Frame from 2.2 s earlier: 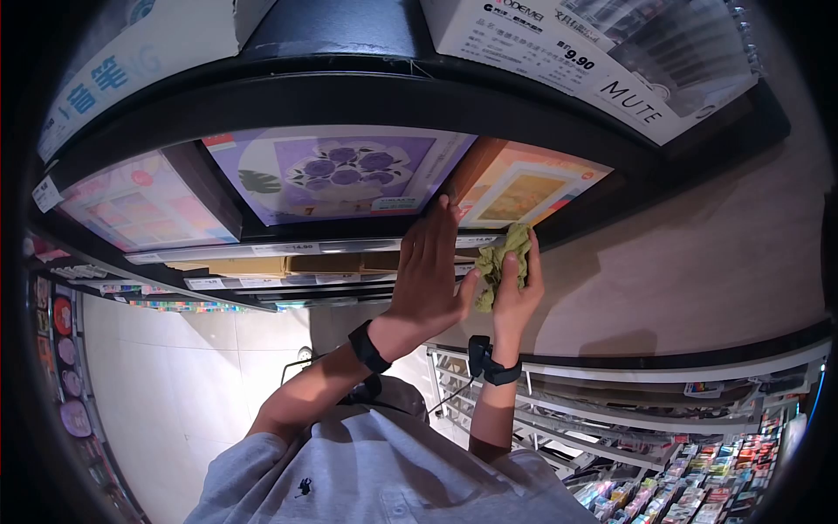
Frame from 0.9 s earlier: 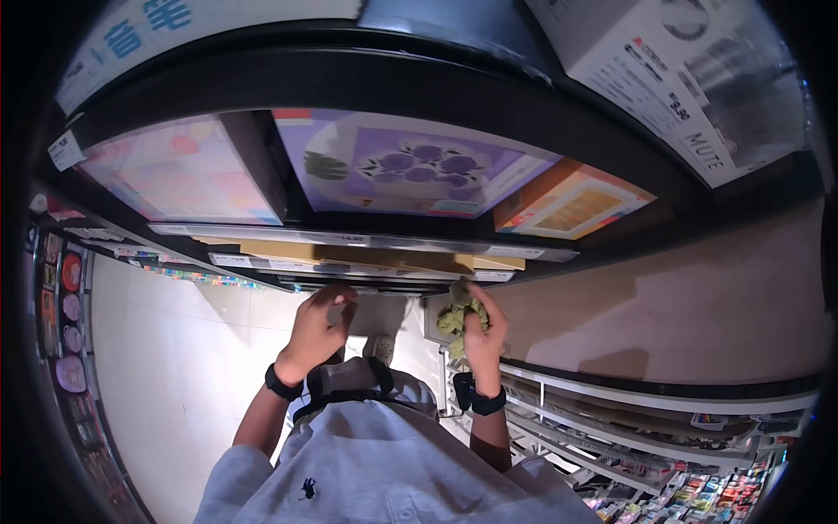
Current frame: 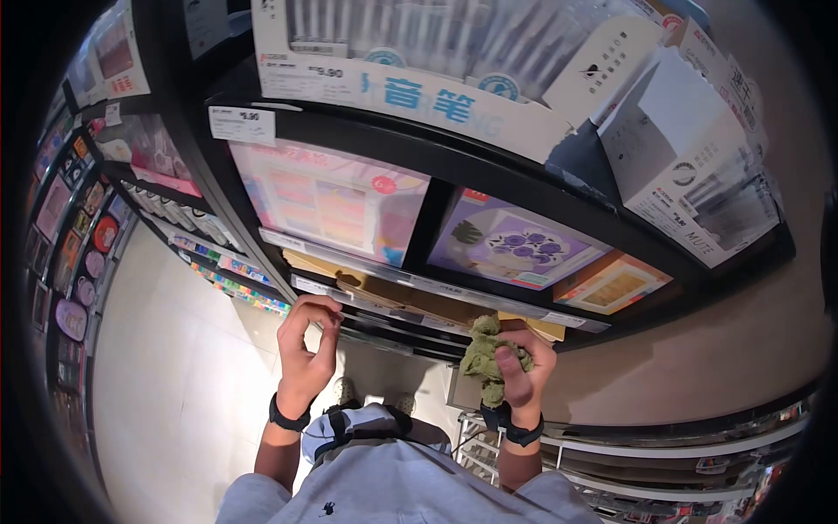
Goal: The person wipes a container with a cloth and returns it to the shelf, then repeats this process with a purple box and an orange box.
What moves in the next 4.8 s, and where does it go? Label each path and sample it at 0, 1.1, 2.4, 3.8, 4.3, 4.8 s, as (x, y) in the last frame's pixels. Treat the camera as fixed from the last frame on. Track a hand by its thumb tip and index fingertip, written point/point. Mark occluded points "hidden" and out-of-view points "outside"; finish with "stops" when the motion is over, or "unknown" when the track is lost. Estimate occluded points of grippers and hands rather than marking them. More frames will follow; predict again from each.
green cloth: (488, 356) (181, 327) (120, 229) (114, 226) (124, 236) (133, 230)
clear pen canister with silver lid: hidden (110, 199) (106, 197) (81, 209) (94, 199) (110, 189)
left hand: (333, 323)/(331, 324) (150, 323)/(147, 320) (126, 221)/(120, 196) (105, 256)/(109, 223) (111, 229)/(114, 202) (129, 215)/(132, 194)
right hand: (495, 350)/(498, 338) (180, 321)/(184, 316) (122, 218)/(131, 209) (111, 229)/(120, 220) (120, 233)/(130, 216) (133, 220)/(145, 209)

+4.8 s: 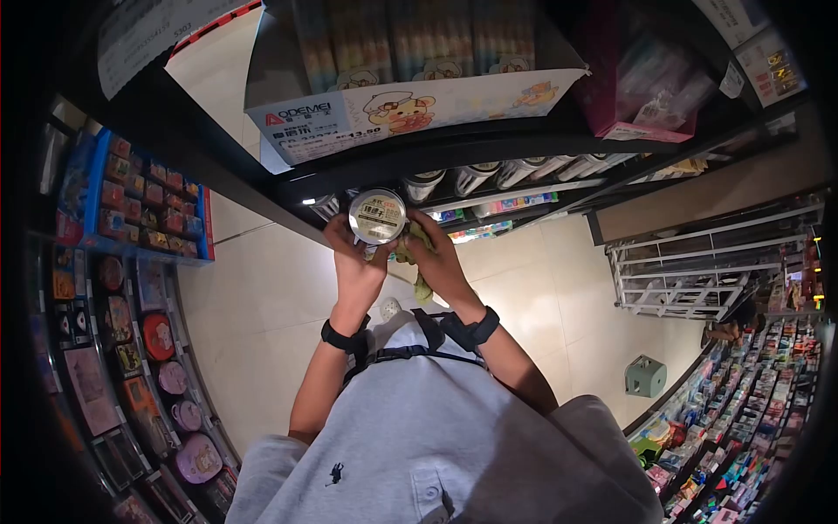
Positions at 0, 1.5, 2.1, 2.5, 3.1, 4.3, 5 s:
green cloth: (418, 255) (473, 236) (521, 248) (534, 242) (515, 226) (513, 233) (497, 259)
clear pen canister with silver lid: (376, 219) (381, 193) stops
clear pen canister with silver lid: (423, 183) (430, 207) (468, 265) (485, 269) (507, 294) (489, 250) (462, 251)
left hand: (390, 241)/(349, 208) (442, 229)/(416, 201) (504, 291)/(452, 238) (521, 305)/(463, 244) (514, 320)/(487, 256) (509, 299)/(458, 237) (468, 267)/(444, 220)
right hand: (407, 242)/(409, 209) (467, 220)/(459, 191) (525, 269)/(521, 213) (537, 258)/(530, 221) (528, 231)/(502, 223) (520, 233)/(500, 228) (484, 269)/(481, 228)

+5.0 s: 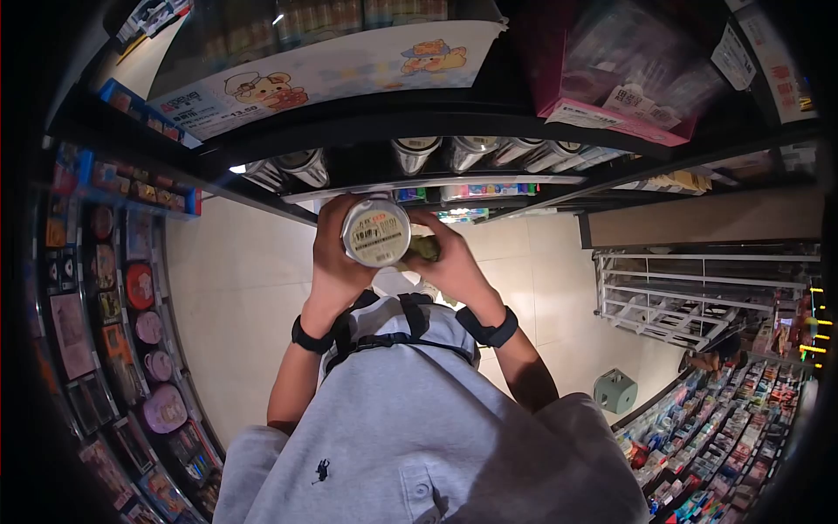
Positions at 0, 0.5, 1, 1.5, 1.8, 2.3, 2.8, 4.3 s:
green cloth: (423, 248) (387, 221) (384, 209) (378, 208) (417, 222) (446, 222) (470, 259) (444, 233)
clear pen canister with silver lid: (377, 233) (359, 176) (356, 160) stops
clear pen canister with silver lid: (414, 153) (414, 153) (414, 153) (414, 153) (414, 153) (422, 177) (399, 246) (417, 189)
left hand: (385, 251)/(357, 198) (368, 192)/(332, 157) (369, 185)/(333, 154) (368, 189)/(332, 159) (398, 219)/(374, 179) (417, 207)/(403, 170) (426, 286)/(381, 202) (415, 211)/(395, 161)
right hand: (406, 256)/(411, 211) (375, 222)/(391, 167) (372, 207)/(384, 162) (374, 207)/(388, 159) (420, 222)/(417, 200) (444, 204)/(447, 169) (489, 247)/(466, 214) (440, 214)/(445, 178)

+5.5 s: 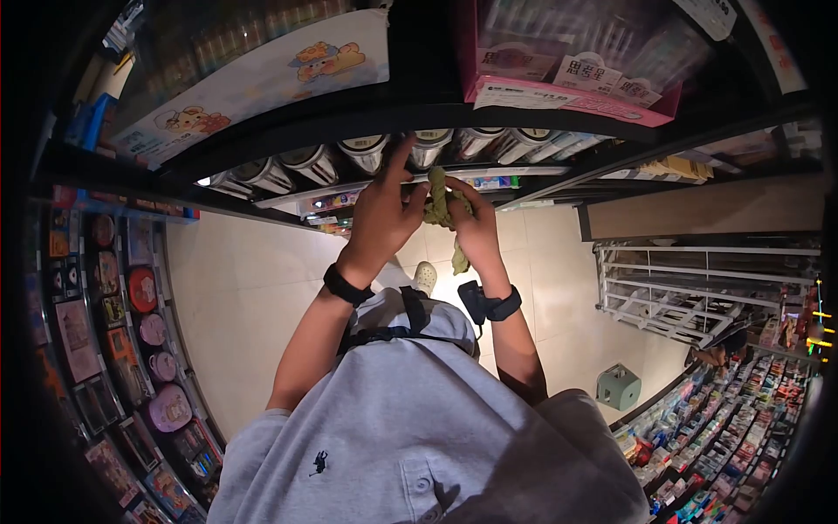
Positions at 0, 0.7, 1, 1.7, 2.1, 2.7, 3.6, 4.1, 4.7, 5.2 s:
green cloth: (445, 210) (469, 235) (468, 209) (467, 184) (453, 237) (499, 233) (452, 205) (448, 196) (502, 214) (514, 213)
clear pen canister with silver lid: (428, 147) (422, 209) (431, 237) (377, 232) (391, 232) (445, 219) (425, 166) (424, 152) (430, 151) (430, 151)
clear pen canister with silver lid: (477, 143) (477, 143) (477, 143) (477, 143) (477, 143) (477, 143) (477, 143) (477, 143) (477, 143) (479, 179)
left hand: (424, 188)/(410, 143) (426, 226)/(399, 178) (446, 268)/(417, 202) (391, 274)/(356, 210) (412, 279)/(377, 208) (464, 261)/(430, 196) (427, 194)/(395, 153) (430, 174)/(390, 146) (454, 189)/(430, 155) (473, 206)/(459, 162)
right hand: (451, 203)/(443, 182) (489, 217)/(470, 192) (481, 237)/(498, 174) (480, 207)/(486, 176) (460, 252)/(449, 197) (469, 262)/(488, 189) (437, 199)/(445, 159) (436, 186)/(446, 145) (492, 202)/(490, 174) (507, 196)/(506, 160)

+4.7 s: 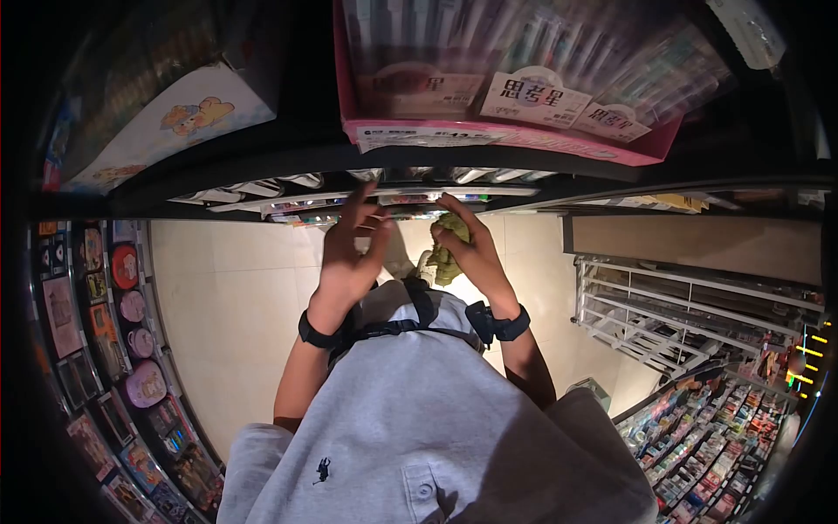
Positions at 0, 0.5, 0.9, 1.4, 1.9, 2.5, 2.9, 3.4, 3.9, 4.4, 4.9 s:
green cloth: (448, 244) (459, 246) (482, 270) (445, 316) (446, 272) (437, 240) (453, 237) (502, 231) (509, 287) (512, 297) (547, 257)
clear pen canister with silver lid: (416, 174) (422, 210) (410, 250) (404, 286) (417, 227) (429, 178) hidden hidden hidden hidden hidden
clear pen canister with silver lid: (467, 174) (467, 174) (467, 174) (467, 174) (467, 174) (476, 177) (482, 180) (489, 182) (482, 237) (469, 294) (461, 289)
left hand: (386, 221)/(365, 179) (413, 235)/(397, 188) (425, 287)/(385, 207) (412, 337)/(395, 241) (410, 259)/(397, 192) (420, 205)/(387, 162) (416, 225)/(403, 193) (461, 234)/(463, 183) (460, 253)/(457, 199) (450, 311)/(443, 241) (451, 326)/(433, 243)
right hand: (437, 231)/(441, 197) (451, 227)/(458, 185) (481, 266)/(483, 215) (439, 306)/(448, 248) (436, 259)/(446, 213) (436, 210)/(446, 175) (449, 216)/(455, 184) (511, 209)/(513, 183) (521, 259)/(507, 234) (516, 297)/(508, 238) (526, 251)/(581, 225)

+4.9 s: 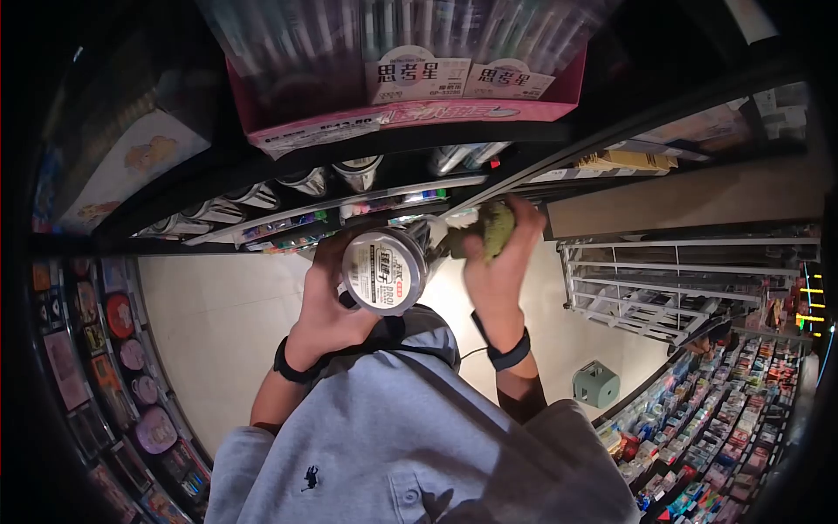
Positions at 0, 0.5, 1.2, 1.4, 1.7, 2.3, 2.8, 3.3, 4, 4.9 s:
green cloth: (484, 231) (454, 318) (492, 317) (502, 307) (501, 289) (498, 260) (480, 240) (450, 237) (438, 219) (496, 210)
clear pen canister with silver lid: (386, 269) (396, 288) (426, 325) (435, 322) (435, 306) (446, 293) (440, 250) (422, 191) (414, 168) hidden
left hand: (399, 313)/(362, 233) (408, 331)/(374, 244) (411, 348)/(393, 276) (419, 348)/(422, 272) (429, 326)/(427, 252) (447, 309)/(430, 240) (438, 269)/(421, 215) (423, 213)/(386, 181) (421, 210)/(381, 162) (473, 191)/(460, 154)
right hand: (464, 230)/(512, 192) (428, 325)/(455, 275) (525, 319)/(452, 265) (535, 306)/(461, 262) (537, 277)/(461, 252) (520, 243)/(467, 226) (505, 219)/(475, 196) (469, 212)/(443, 189) (449, 194)/(434, 168) (506, 187)/(484, 167)

